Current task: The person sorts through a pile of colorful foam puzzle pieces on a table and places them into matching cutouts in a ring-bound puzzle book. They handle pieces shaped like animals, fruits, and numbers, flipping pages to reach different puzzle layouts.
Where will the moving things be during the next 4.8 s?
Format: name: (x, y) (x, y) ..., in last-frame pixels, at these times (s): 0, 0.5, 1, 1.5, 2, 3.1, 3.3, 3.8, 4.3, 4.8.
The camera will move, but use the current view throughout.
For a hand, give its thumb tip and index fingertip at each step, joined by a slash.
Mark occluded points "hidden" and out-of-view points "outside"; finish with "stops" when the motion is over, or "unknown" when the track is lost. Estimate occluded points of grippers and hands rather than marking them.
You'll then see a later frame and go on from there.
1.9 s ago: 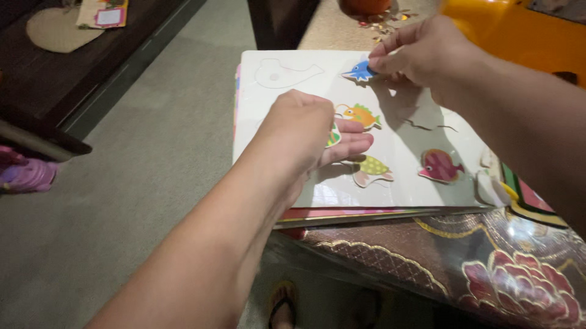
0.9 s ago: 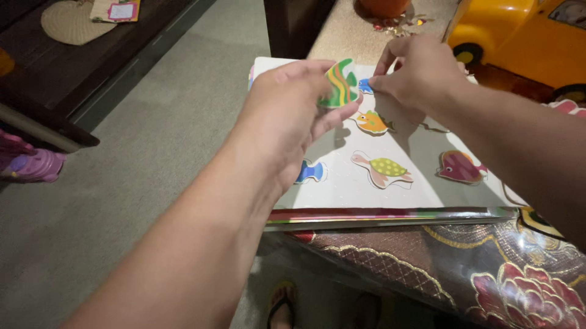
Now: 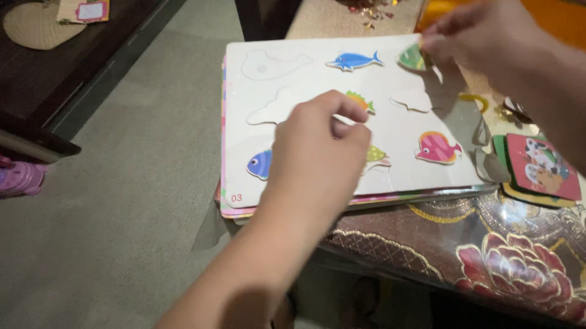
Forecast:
ring-bound puzzle book: (353, 123) (353, 123) (353, 123) (353, 123) (353, 123) (353, 123) (353, 123) (353, 123) (353, 123) (343, 138)
green striped fish piece: (415, 58) (407, 63) (403, 60) (410, 69) stops
blue whale piece: hidden hidden hidden outside outside (576, 234) (444, 136) (252, 67) (261, 70) (261, 70)
left hand: (361, 131)/(364, 118) (393, 195)/(388, 166) (397, 155)/(395, 141) (500, 170)/(488, 154) (496, 246)/(491, 205) (475, 221)/(479, 177) (426, 142)/(407, 127) (247, 126)/(220, 85) (255, 125)/(234, 75) (406, 229)/(390, 146)
right hand: (425, 45)/(429, 41) (410, 60)/(420, 50) (403, 83)/(403, 61) (536, 147)/(525, 124) (507, 231)/(506, 197) (568, 235)/(582, 227) (465, 133)/(466, 139) (266, 59)/(276, 61) (294, 56)/(301, 30) (422, 121)/(445, 128)

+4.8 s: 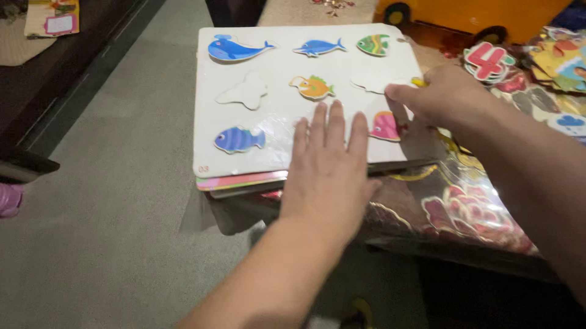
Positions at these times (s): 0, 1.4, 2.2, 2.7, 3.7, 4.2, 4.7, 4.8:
ring-bound puzzle book: (313, 105) (297, 114) (332, 116) (332, 120) (325, 112) (326, 97) (340, 86) (343, 75)
left hand: (378, 186)/(357, 111) (227, 130)/(255, 113) (373, 199)/(362, 153) (379, 179)/(353, 164) (172, 144)/(176, 138) (154, 143)/(178, 132) (197, 133)/(226, 130) (178, 158)/(215, 172)
right hand: (388, 94)/(410, 101) (401, 120)/(402, 91) (456, 119)/(451, 98) (476, 92)/(460, 91) (321, 203)/(316, 136) (311, 204)/(314, 106) (361, 170)/(336, 96) (378, 163)/(347, 88)

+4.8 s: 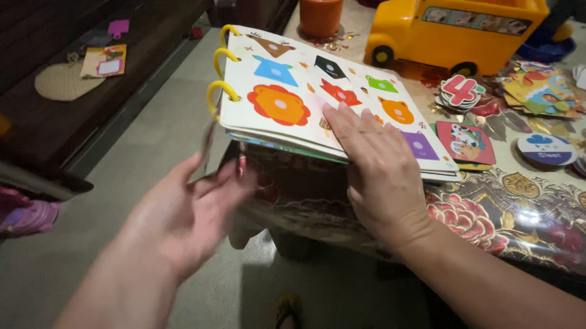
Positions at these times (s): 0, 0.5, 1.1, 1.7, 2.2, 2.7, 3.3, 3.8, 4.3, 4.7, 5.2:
ring-bound puzzle book: (334, 102) (344, 9) (307, 147) (328, 154) stops
stack of animal face pieces: outside outside outside outside outside outside outside (512, 100) (375, 134) (304, 127) (230, 128)
brown triangular deer piece: hidden hidden hidden hidden hidden hidden hidden hidden (374, 125) (323, 105) (257, 105)
blue and teal trapezoid animal piece: hidden hidden hidden hidden hidden hidden hidden hidden hidden (297, 124) (216, 118)
purple square owl piece: hidden hidden hidden hidden hidden hidden hidden hidden hidden (294, 142) (248, 151)
left hand: (194, 162)/(223, 177) (175, 134)/(60, 75) (273, 178)/(288, 175) (294, 151)/(298, 164) (481, 102)/(479, 123) outside outside (513, 49)/(559, 90) (367, 84)/(395, 92) (307, 88)/(326, 88) (234, 111)/(246, 99)
right hand: (361, 170)/(332, 105) (384, 64)/outside (304, 213)/(270, 147) (350, 173)/(342, 139) (558, 147)/(536, 152) outside outside (531, 102)/(522, 91) (361, 151)/(372, 106) (307, 136)/(311, 90) (263, 106)/(273, 99)

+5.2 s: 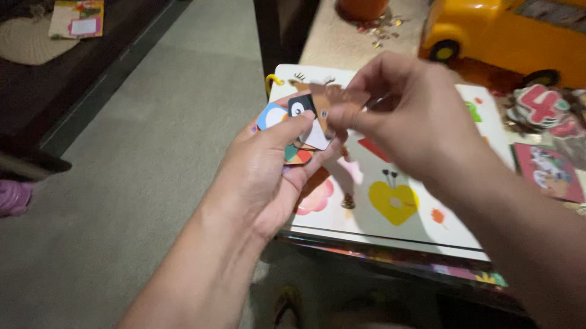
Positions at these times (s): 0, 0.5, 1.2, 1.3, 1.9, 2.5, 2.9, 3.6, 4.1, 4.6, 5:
stack of animal face pieces: (287, 133) (274, 142) (293, 124) (302, 123) (330, 142) (338, 141) (360, 129) (352, 138) (318, 129) (239, 148) (239, 164)
brown triangular deer piece: (330, 110) (321, 97) (320, 88) (331, 95) stops
black and white penguin piece: (307, 121) (277, 124) (311, 106) (327, 106) (394, 100) (393, 109) (388, 102) (402, 103) stops
orange hexagonal lion piece: hidden hidden (298, 131) (304, 122) (343, 134) (349, 135) (377, 120) (468, 140) (457, 142) (367, 132) (332, 163)
yellow heart-shaped bee piece: hidden hidden hidden hidden hidden hidden (371, 140) (371, 133) (342, 113) (262, 138) (263, 154)
blue and teal trapezoid animal piece: (277, 123) (263, 153) (272, 126) (276, 119) (318, 151) (326, 145) (347, 136) (346, 142) (316, 133) (238, 154) (241, 171)
red diamond fox piece: (299, 156) (272, 160) (298, 159) (302, 159) (323, 158) (331, 155) (341, 156) (358, 159) (317, 146) (241, 171) (241, 188)
round orange dog piece: hidden hidden hidden hidden hidden hidden hidden hidden hidden (202, 142) (202, 158)
purple square owl piece: (317, 170) (261, 173) (287, 170) (291, 169) (312, 167) (320, 163) hidden hidden (302, 157) (189, 149) (186, 165)
left hand: (303, 117)/(315, 100) (268, 126)/(290, 110) (296, 111)/(311, 98) (311, 112)/(322, 97) (331, 128)/(349, 120) (334, 114)/(358, 121) (358, 119)/(379, 115) (369, 130)/(381, 130) (317, 112)/(339, 110) (239, 141)/(252, 129) (242, 150)/(261, 139)
right hand: (338, 112)/(349, 103) (330, 91)/(334, 98) (329, 85)/(339, 84) (343, 90)/(339, 91) (402, 96)/(404, 102) (394, 110)/(398, 103) (396, 112)/(416, 80) (474, 139)/(468, 148) (469, 138)/(462, 132) (376, 132)/(367, 116) (345, 159)/(337, 144)

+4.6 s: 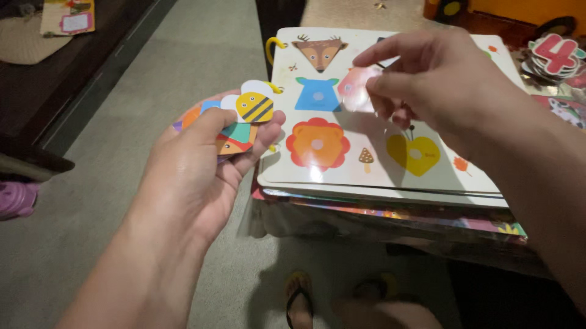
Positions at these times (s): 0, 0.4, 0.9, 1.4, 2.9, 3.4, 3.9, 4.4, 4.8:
stack of animal face pieces: (231, 121) (233, 136) (233, 137) (263, 127) (327, 113) (355, 114) (370, 90) (326, 120) (253, 119)
orange hexagonal lion piece: (361, 89) (324, 128) (308, 143) (307, 136) stops
yellow heart-shaped bee piece: (251, 103) (254, 118) (256, 120) (292, 112) (399, 159) (398, 171) (405, 148) stops
blue and teal trapezoid animal piece: (231, 126) (233, 145) (235, 146) (265, 133) (347, 102) (384, 97) (419, 57) (385, 107) (336, 65)
red diamond fox piece: (236, 143) (237, 161) (238, 162) (269, 154) (334, 131) (366, 129) (393, 107) (346, 139) (262, 116)
round orange dog piece: (192, 117) (194, 132) (198, 134) (227, 122) (303, 92) (334, 101) (350, 77) (316, 108) (297, 99)
purple square owl piece: (179, 125) (179, 141) (184, 142) (213, 125) (287, 99) (318, 106) (326, 76) (296, 101) (205, 102)
left hand: (229, 112)/(241, 100) (233, 120)/(252, 108) (233, 127)/(252, 116) (268, 117)/(274, 94) (334, 95)/(346, 81) (361, 94)/(381, 92) (399, 61)/(416, 68) (356, 101)/(365, 114) (255, 81)/(273, 91)
right hand: (371, 88)/(359, 73) (340, 119)/(332, 106) (317, 135)/(325, 125) (328, 105)/(328, 91) (402, 162)/(416, 140) (397, 165)/(405, 160) (429, 71)/(421, 87) (395, 126)/(389, 105) (350, 65)/(341, 53)

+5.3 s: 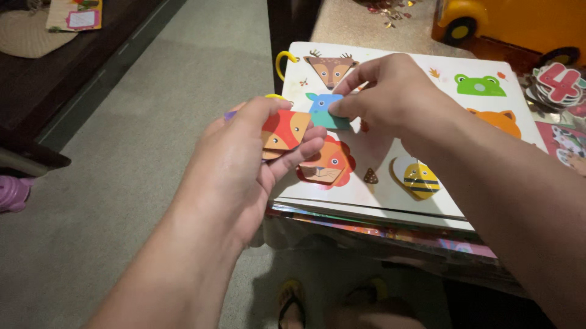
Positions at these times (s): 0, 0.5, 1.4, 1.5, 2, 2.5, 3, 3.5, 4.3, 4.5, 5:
stack of animal face pieces: (275, 133) (284, 106) (336, 144) (333, 141) (351, 101) hidden hidden hidden hidden hidden hidden
red diamond fox piece: (284, 131) (302, 103) (398, 115) (401, 117) (399, 125) (414, 112) stops
round orange dog piece: (293, 110) (270, 98) (347, 147) (343, 144) (364, 93) (447, 122) (484, 129) (480, 143) (510, 133) stops
purple square owl piece: (232, 116) (247, 102) (308, 122) (305, 119) (338, 114) (387, 139) (410, 140) (454, 118) (502, 179) (493, 183) (481, 185)
left hand: (273, 102)/(289, 110) (289, 106)/(293, 92) (354, 116)/(358, 124) (352, 112)/(357, 120) (353, 93)/(363, 70) (423, 124)/(418, 128) (434, 118)/(433, 128) (455, 97)/(466, 109) (434, 130)/(448, 132) (449, 130)/(462, 133) (471, 132)/(484, 137)
right hand: (334, 111)/(338, 103) (335, 104)/(343, 99) (402, 113)/(403, 104) (402, 114)/(405, 107) (397, 128)/(416, 112) (467, 117)/(454, 123) (493, 133)/(504, 125) (479, 144)/(490, 141) (519, 179)/(515, 189) (503, 182)/(511, 197) (487, 180)/(497, 202)

